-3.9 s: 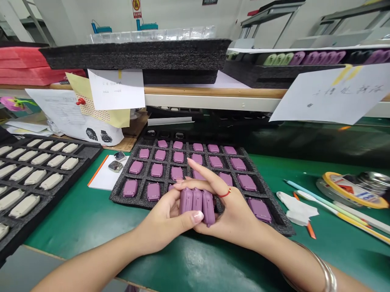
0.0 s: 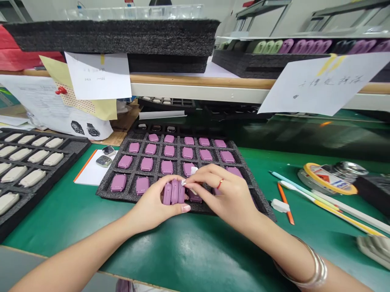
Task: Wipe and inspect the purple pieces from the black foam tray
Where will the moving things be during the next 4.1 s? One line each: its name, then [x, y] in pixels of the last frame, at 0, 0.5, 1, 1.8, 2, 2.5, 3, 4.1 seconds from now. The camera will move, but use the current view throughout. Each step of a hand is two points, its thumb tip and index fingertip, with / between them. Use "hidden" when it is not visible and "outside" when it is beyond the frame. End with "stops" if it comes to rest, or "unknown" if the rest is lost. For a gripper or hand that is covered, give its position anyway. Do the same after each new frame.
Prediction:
purple smartwatch body: [182, 192] [183, 195] [185, 197] [180, 201] [179, 202] [188, 204] [190, 211] [196, 210]
purple smartwatch body: [175, 191] [175, 195] [176, 197] [173, 201] [172, 202] [179, 203] [181, 211] [187, 208]
purple smartwatch body: [168, 193] [167, 196] [166, 198] [166, 201] [166, 202] [168, 205] [169, 215] [176, 204]
white wiping cloth: [191, 174] [211, 186] [206, 233] [176, 209] [187, 195] [197, 240] stops
left hand: [192, 206]/[185, 181] [197, 219]/[186, 185] [198, 218]/[183, 177] [190, 208]/[186, 202] [197, 214]/[187, 188] [194, 217]/[192, 192] [195, 218]/[200, 209] [194, 209]/[192, 200]
right hand: [191, 181]/[187, 185] [212, 181]/[209, 188] [201, 222]/[201, 234] [167, 204]/[166, 212] [178, 183]/[178, 187] [205, 206]/[207, 213] [166, 230]/[164, 173] [173, 220]/[184, 161]

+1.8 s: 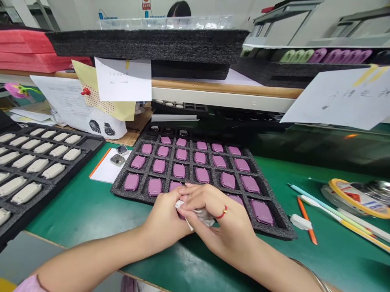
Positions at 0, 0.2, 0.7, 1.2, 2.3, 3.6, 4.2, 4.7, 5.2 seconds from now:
purple smartwatch body: [195, 206] [194, 207] [205, 209] [209, 217] [216, 217] [208, 213] [211, 221] [214, 225] [198, 207]
purple smartwatch body: [188, 205] [187, 206] [195, 207] [199, 216] [205, 213] [197, 211] [200, 220] [203, 224] [188, 210]
purple smartwatch body: [181, 204] [180, 205] [184, 209] [187, 219] [193, 209] [185, 210] [188, 221] [190, 226] [178, 205]
white wiping cloth: [198, 214] [208, 201] [217, 245] stops
left hand: [207, 214]/[202, 208] [213, 221]/[202, 193] [211, 224]/[210, 198] [213, 225]/[219, 216] [215, 216]/[208, 206] [221, 232]/[209, 208] [215, 232]/[218, 209] [217, 237]/[223, 213] [198, 188]/[207, 201]
right hand: [185, 208]/[186, 216] [197, 187]/[198, 191] [227, 214]/[229, 221] [187, 234]/[180, 176] [189, 224]/[207, 166] [189, 232]/[201, 179] [218, 184]/[189, 175] [185, 241]/[188, 172] [191, 222]/[190, 178]

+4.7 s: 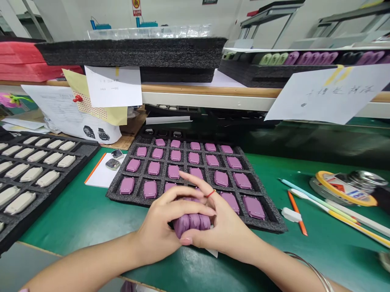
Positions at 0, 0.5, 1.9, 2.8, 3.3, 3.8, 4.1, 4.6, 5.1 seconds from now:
purple smartwatch body: [204, 222] [189, 206] [187, 211] [211, 174] [211, 184] [211, 183] stops
purple smartwatch body: [194, 222] [180, 209] [173, 213] [171, 198] [179, 202] [182, 205] [184, 208] [186, 209] [189, 214]
purple smartwatch body: [182, 225] [170, 205] [165, 215] [161, 199] [164, 210] [167, 212] [169, 214] [170, 215] [172, 216]
left hand: [207, 234]/[213, 211] [188, 187]/[199, 200] [178, 187]/[197, 199] [182, 182]/[181, 189] [175, 176]/[193, 193] [175, 178]/[188, 206] [175, 179]/[201, 198] [177, 182]/[199, 199] [179, 185]/[193, 205]
right hand: [177, 240]/[179, 173] [184, 221]/[181, 179] [210, 235]/[186, 234] [205, 183]/[208, 168] [208, 188]/[206, 168] [190, 202]/[189, 208] [234, 175]/[238, 169] [217, 230]/[191, 228] [182, 226]/[182, 195]

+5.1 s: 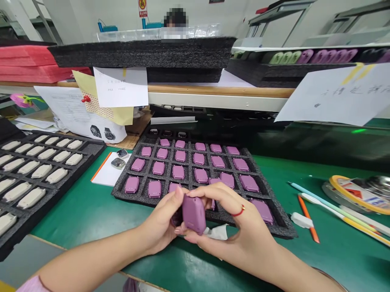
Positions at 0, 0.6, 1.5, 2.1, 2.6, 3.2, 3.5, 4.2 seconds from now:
purple smartwatch body: [218, 182] [218, 182] [218, 182] [218, 182] [218, 182] [218, 182] [211, 169] [203, 154]
purple smartwatch body: [194, 214] [219, 182] [223, 181] [228, 180] [228, 180] [228, 180] [219, 168] [208, 153]
purple smartwatch body: [177, 216] [180, 201] [194, 211] [193, 209] [192, 212] [193, 214] [213, 185] [215, 151]
left hand: [185, 185]/[199, 206] [197, 186]/[196, 195] [188, 182]/[207, 207] [186, 181]/[208, 201] [188, 186]/[203, 205] [187, 184]/[199, 201] [201, 196]/[204, 212] [205, 230]/[211, 236]
right hand: [187, 226]/[188, 195] [218, 187]/[217, 175] [216, 189]/[219, 200] [221, 217]/[207, 213] [190, 229]/[187, 199] [196, 220]/[187, 193] [212, 191]/[207, 170] [208, 163]/[201, 148]

